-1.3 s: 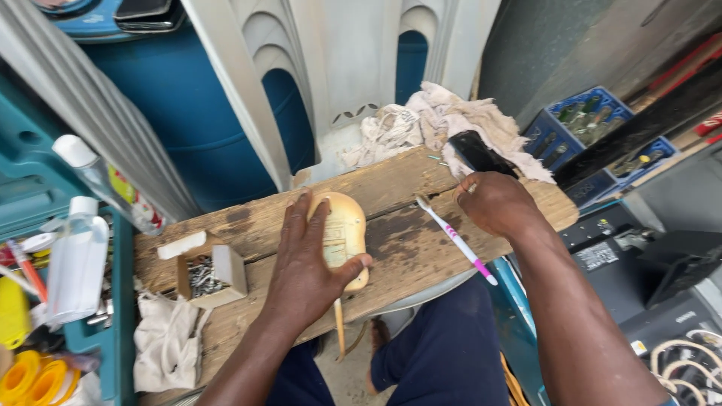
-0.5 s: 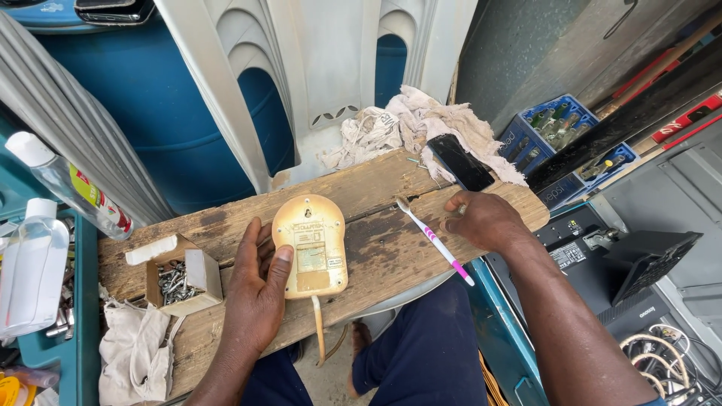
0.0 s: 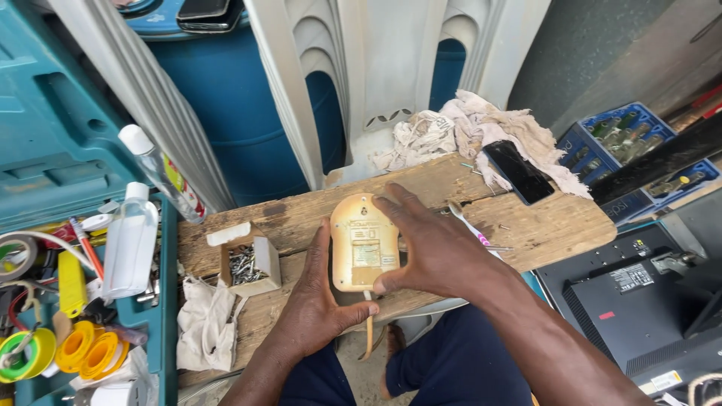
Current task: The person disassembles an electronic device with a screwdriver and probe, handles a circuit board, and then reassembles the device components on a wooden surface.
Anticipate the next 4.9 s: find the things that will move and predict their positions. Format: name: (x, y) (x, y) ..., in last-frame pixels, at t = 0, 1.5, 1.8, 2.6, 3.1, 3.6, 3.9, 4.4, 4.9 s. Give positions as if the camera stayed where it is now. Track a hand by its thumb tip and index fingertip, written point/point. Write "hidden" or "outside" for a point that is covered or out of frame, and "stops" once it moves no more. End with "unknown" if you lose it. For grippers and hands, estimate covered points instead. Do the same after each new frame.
yellowed plastic back cover with label: (364, 241) (441, 211) (434, 220) (432, 220) (424, 217) stops
cream device housing with cord: (364, 246) (371, 235) (371, 234) (371, 234) (371, 234) (363, 234) stops
clear-handled tester screwdriver: (492, 248) (470, 219) (469, 219) (467, 217) (490, 220) (539, 194) (534, 192) (529, 195) (517, 198)
left hand: (376, 307)/(321, 223) (363, 287)/(339, 218) (365, 286)/(345, 223) (365, 287)/(351, 244) (364, 287)/(352, 246) (355, 286)/(344, 246) stops
right hand: (378, 293)/(375, 198) (446, 268)/(447, 170) (445, 279)/(433, 186) (432, 239)/(440, 180) (459, 222)/(458, 182) (503, 194)/(497, 162) (499, 194)/(491, 158) (498, 199)/(487, 157) (486, 205)/(475, 164)

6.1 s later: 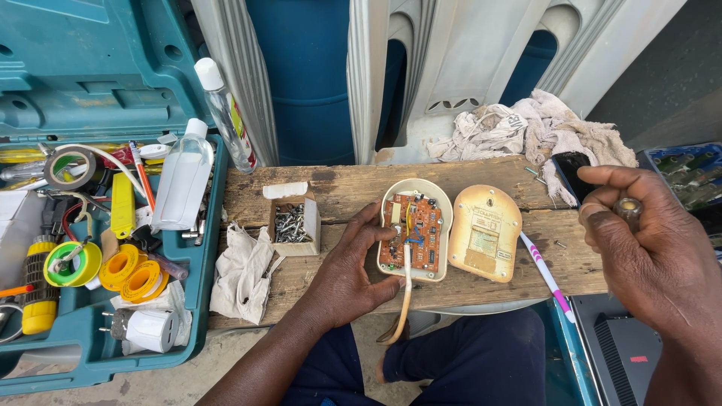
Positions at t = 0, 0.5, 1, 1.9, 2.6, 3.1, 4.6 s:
cream device housing with cord: (414, 230) (414, 229) (415, 228) (423, 225) (436, 221) (444, 222) (449, 222)
orange-brown circuit board: (411, 233) (411, 233) (412, 232) (420, 229) (433, 223) (443, 226) (447, 224)
clear-handled tester screwdriver: (628, 211) (616, 223) (610, 223) (479, 271) (571, 270) (537, 283) (521, 275)
left hand: (401, 284)/(394, 236) (400, 283)/(395, 237) (403, 282)/(396, 236) (410, 278)/(404, 233) (423, 277)/(410, 196) (419, 231)/(429, 188) (423, 248)/(430, 191)
right hand: (588, 211)/(589, 168) (574, 217)/(577, 179) (568, 221)/(568, 183) (444, 280)/(453, 283) (599, 273)/(622, 254) (548, 293)/(568, 273) (547, 283)/(562, 272)

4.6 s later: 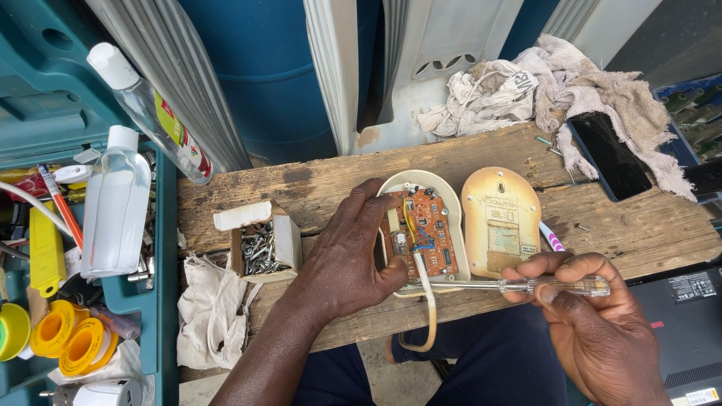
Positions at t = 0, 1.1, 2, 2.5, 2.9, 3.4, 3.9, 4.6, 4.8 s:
clear-handled tester screwdriver: (513, 285) (511, 282) (509, 281) (589, 278) (590, 260) (605, 247) (599, 254) (606, 255) (600, 255)
left hand: (397, 265)/(399, 195) (399, 264)/(402, 197) (402, 265)/(402, 196) (404, 269)/(402, 199) (406, 267)/(400, 196) (405, 266)/(395, 190) (399, 245)/(401, 192) (399, 235)/(364, 178) (397, 234)/(373, 181)
right hand: (543, 292)/(561, 282) (544, 292)/(561, 280) (541, 291)/(558, 281) (632, 288)/(654, 270) (630, 270)/(661, 243) (668, 258)/(699, 220) (649, 260)/(674, 222) (645, 262)/(683, 219) (643, 264)/(678, 227)

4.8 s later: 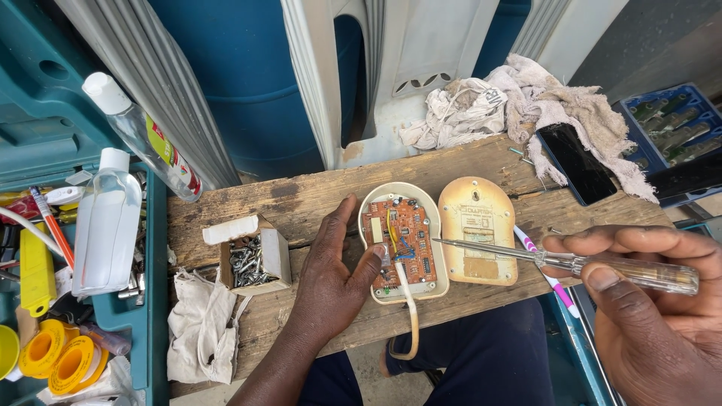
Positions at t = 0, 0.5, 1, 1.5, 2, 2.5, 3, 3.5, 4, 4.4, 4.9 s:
yellowed plastic back cover with label: (477, 230) (477, 230) (477, 230) (477, 230) (477, 230) (477, 230) (477, 230) (480, 226) (482, 222) (487, 208) (408, 229)
clear-handled tester screwdriver: (564, 262) (553, 262) (563, 258) (567, 256) (583, 253) (593, 261) (566, 263) (545, 265) (553, 319) (561, 315) (498, 329)
left hand: (377, 247)/(354, 197) (382, 253)/(359, 198) (381, 254)/(356, 197) (382, 256)/(355, 198) (384, 252)/(357, 196) (383, 251)/(357, 196) (383, 249)/(357, 195) (382, 250)/(357, 194) (384, 248)/(359, 194) (359, 236)/(351, 193) (346, 229)/(346, 193)
right hand: (602, 269)/(631, 233) (583, 275)/(609, 244) (596, 266)/(623, 237) (599, 264)/(627, 235) (615, 253)/(641, 223) (656, 251)/(673, 217) (525, 267)/(530, 243) (508, 255)/(514, 268) (517, 250)/(518, 253) (528, 250)/(524, 240) (450, 262)/(453, 262)

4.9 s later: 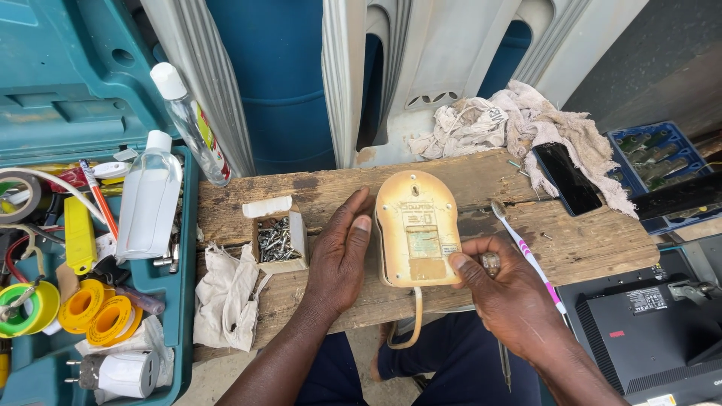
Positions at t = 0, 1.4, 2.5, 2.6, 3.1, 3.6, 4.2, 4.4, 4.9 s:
yellowed plastic back cover with label: (417, 228) (413, 227) (454, 215) (451, 216) (421, 227) (413, 229) (411, 230) (414, 231) (422, 233)
cream device housing with cord: (413, 236) (412, 233) (401, 237) (400, 238) (394, 241) (410, 239) (411, 235) (413, 235) (419, 237)
clear-handled tester screwdriver: (498, 321) (489, 310) (504, 316) (504, 317) (489, 312) (483, 311) (482, 311) (486, 311) (497, 318)
left hand: (363, 222)/(363, 190) (378, 223)/(371, 189) (359, 223)/(371, 197) (358, 224)/(370, 198) (356, 222)/(372, 201) (376, 225)/(374, 196) (383, 221)/(373, 189) (382, 226)/(381, 193) (409, 218)/(377, 186)
right hand: (456, 258)/(458, 260) (448, 255)/(451, 258) (497, 249)/(487, 238) (497, 251)/(493, 248) (458, 258)/(461, 256) (452, 257)/(454, 259) (451, 258)/(453, 256) (455, 254)/(453, 255) (454, 263)/(454, 259)

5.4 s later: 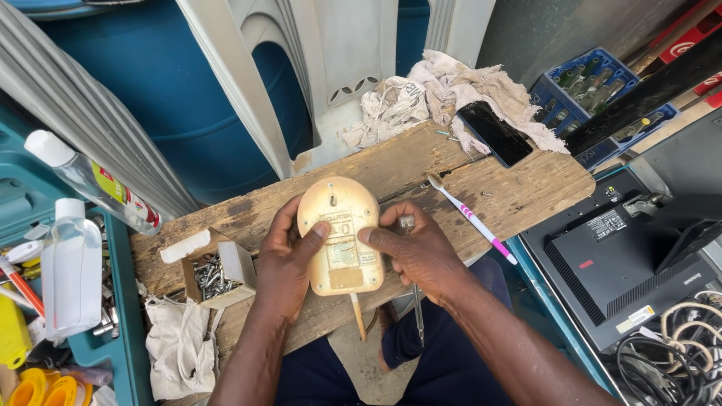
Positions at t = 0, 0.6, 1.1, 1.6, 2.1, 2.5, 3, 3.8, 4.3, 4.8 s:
yellowed plastic back cover with label: (341, 236) (320, 246) (324, 247) (324, 247) (334, 238) (344, 234) (344, 227) stops
cream device housing with cord: (342, 240) (343, 223) (347, 224) (346, 223) (340, 230) (345, 236) (344, 230) stops
clear-handled tester screwdriver: (414, 279) (386, 236) (392, 231) (385, 239) (390, 225) (406, 268) (412, 250) (408, 243) (401, 240) (400, 242)
left hand: (328, 224)/(311, 194) (308, 235)/(316, 214) (312, 240)/(318, 216) (313, 232)/(315, 211) (335, 236)/(310, 197) (344, 244)/(305, 193) (342, 229)/(300, 188) (311, 212)/(295, 181) (306, 210)/(301, 184) (373, 293)/(308, 183)
right hand: (366, 236)/(380, 226) (343, 250)/(361, 200) (346, 241)/(368, 196) (343, 235)/(362, 202) (354, 217)/(361, 201) (408, 191)/(372, 208) (374, 200)/(377, 193) (370, 194)/(370, 189) stops

